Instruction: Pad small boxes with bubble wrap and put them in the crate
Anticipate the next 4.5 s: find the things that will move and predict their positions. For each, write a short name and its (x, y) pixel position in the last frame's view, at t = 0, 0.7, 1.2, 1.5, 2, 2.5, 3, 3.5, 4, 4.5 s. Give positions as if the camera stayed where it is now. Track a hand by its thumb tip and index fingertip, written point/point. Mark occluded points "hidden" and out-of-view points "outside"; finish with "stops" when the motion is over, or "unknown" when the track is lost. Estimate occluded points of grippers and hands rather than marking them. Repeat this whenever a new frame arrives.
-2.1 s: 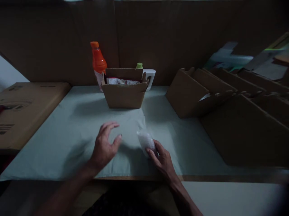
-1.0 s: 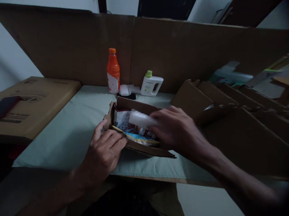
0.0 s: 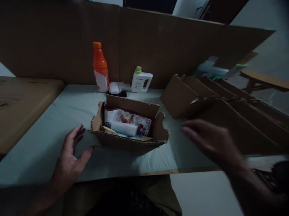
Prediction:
open cardboard box with snack packets: (129, 125) (194, 137) (224, 133) (215, 129) stops
rolled piece of bubble wrap: (124, 128) (182, 132) hidden hidden hidden hidden hidden hidden hidden (234, 110)
left hand: (91, 146)/(81, 126) (164, 139)/(160, 125) unknown
right hand: (176, 126)/(175, 125) (197, 163)/(198, 161) (204, 167)/(217, 157) (200, 170)/(207, 160) (159, 168)/(155, 159) (153, 166)/(149, 159) (152, 177)/(147, 168) (156, 186)/(151, 181) (223, 126)/(221, 123) (232, 101)/(234, 101)

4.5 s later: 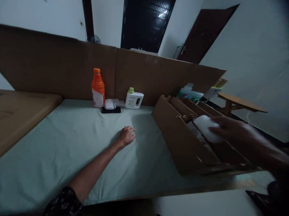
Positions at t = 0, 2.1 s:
rolled piece of bubble wrap: (207, 128) (120, 104)
right hand: (204, 120)/(206, 120) (186, 105)/(191, 107)

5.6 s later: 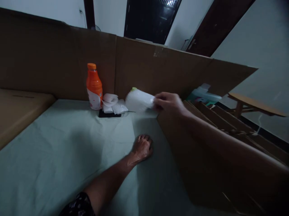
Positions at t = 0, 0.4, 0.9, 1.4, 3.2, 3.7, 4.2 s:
curled piece of bubble wrap: (140, 101) (122, 99) stops
right hand: (148, 97)/(150, 98) (177, 98)/(177, 100) (205, 115)/(205, 115) unknown

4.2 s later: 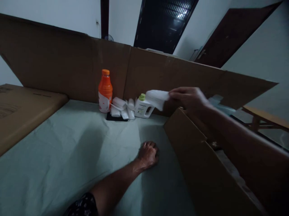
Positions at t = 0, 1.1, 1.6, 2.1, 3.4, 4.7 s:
open cardboard box with snack packets: (228, 183) (228, 183) (228, 183) (228, 183) (228, 183) (183, 184)
short bubble wrap sheet: (157, 98) (122, 102) stops
right hand: (170, 94)/(170, 94) outside unknown

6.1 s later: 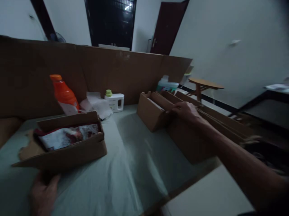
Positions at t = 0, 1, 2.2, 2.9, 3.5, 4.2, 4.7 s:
open cardboard box with snack packets: hidden (74, 142) (71, 135) (73, 135) (70, 136) (71, 135) (73, 135)
short bubble wrap sheet: (88, 104) (88, 104) (88, 104) (108, 100) (120, 128) stops
long bubble wrap sheet: (97, 106) (110, 109) (129, 155) (129, 155) (126, 156) (126, 157) (126, 159)
right hand: (176, 103)/(173, 105) (118, 107)/(118, 108) (110, 131)/(107, 127) (115, 103)/(114, 102) (135, 148)/(134, 145) (135, 149)/(133, 146) (134, 142)/(132, 140)

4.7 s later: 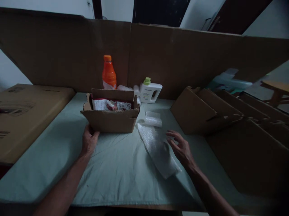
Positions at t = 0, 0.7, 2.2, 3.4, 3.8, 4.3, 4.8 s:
open cardboard box with snack packets: (112, 113) (112, 113) (112, 112) (105, 117) (122, 106) stops
short bubble wrap sheet: (153, 119) (151, 119) (165, 138) (169, 136) (169, 136) (171, 136) (148, 155)
long bubble wrap sheet: (158, 150) (158, 150) (158, 150) (158, 150) (158, 150) (156, 149) (151, 186)
left hand: (99, 130)/(95, 123) (103, 131)/(99, 122) (99, 131)/(94, 122) (96, 137)/(90, 127) (108, 131)/(98, 118) (158, 175)/(160, 178) (142, 199)/(145, 204)
right hand: (167, 138)/(164, 135) (154, 126)/(151, 118) (177, 159)/(170, 154) (129, 131)/(129, 116) (161, 138)/(156, 131) (179, 142)/(172, 139) (158, 175)/(150, 175)

